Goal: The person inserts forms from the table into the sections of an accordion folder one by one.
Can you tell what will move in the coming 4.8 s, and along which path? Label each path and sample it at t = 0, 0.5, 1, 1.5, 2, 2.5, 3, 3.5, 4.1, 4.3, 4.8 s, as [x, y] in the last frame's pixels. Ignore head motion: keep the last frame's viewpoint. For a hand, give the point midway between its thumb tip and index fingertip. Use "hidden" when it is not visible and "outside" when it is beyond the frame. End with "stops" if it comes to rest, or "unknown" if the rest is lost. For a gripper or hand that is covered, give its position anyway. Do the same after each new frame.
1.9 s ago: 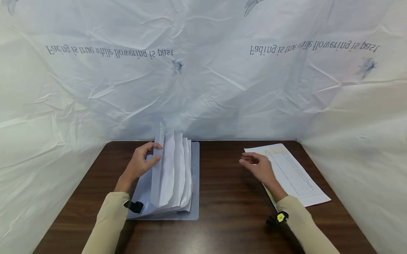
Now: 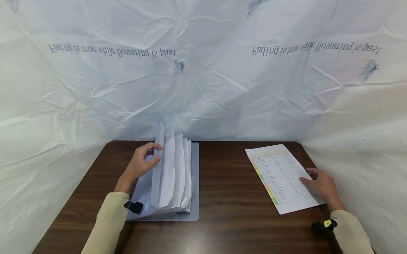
printed form with colored edge: [287, 176] [286, 176] [284, 175] [282, 173] [276, 168] [271, 161] [259, 162] [243, 164] [231, 168] [227, 170] [220, 173]
right hand: [310, 177] [313, 177] [313, 180] [312, 181] [305, 176] [297, 173] [283, 172] [268, 172] [255, 176] [251, 178] [245, 180]

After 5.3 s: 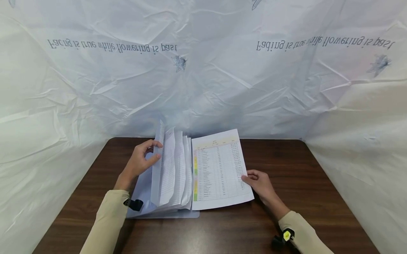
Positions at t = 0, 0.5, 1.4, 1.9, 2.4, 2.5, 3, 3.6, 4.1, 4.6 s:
printed form with colored edge: [220, 170] [220, 172] [223, 166] [221, 168] [214, 169] [213, 170] [207, 173] [207, 170] [200, 173] [196, 174]
right hand: [245, 177] [245, 178] [248, 173] [245, 174] [241, 175] [240, 176] [234, 179] [232, 177] [226, 179] [218, 181]

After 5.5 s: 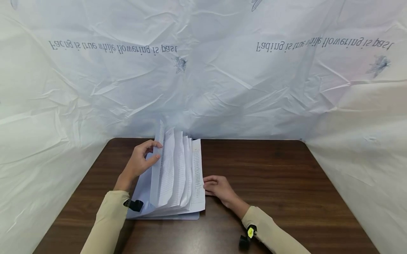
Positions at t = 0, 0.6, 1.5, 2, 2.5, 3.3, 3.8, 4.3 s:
left hand: [160, 152] [159, 152] [161, 153] [161, 152] [161, 153] [166, 155] [175, 158] [185, 162]
right hand: [203, 186] [198, 186] [195, 187] [199, 183] [201, 185] [198, 194] stops

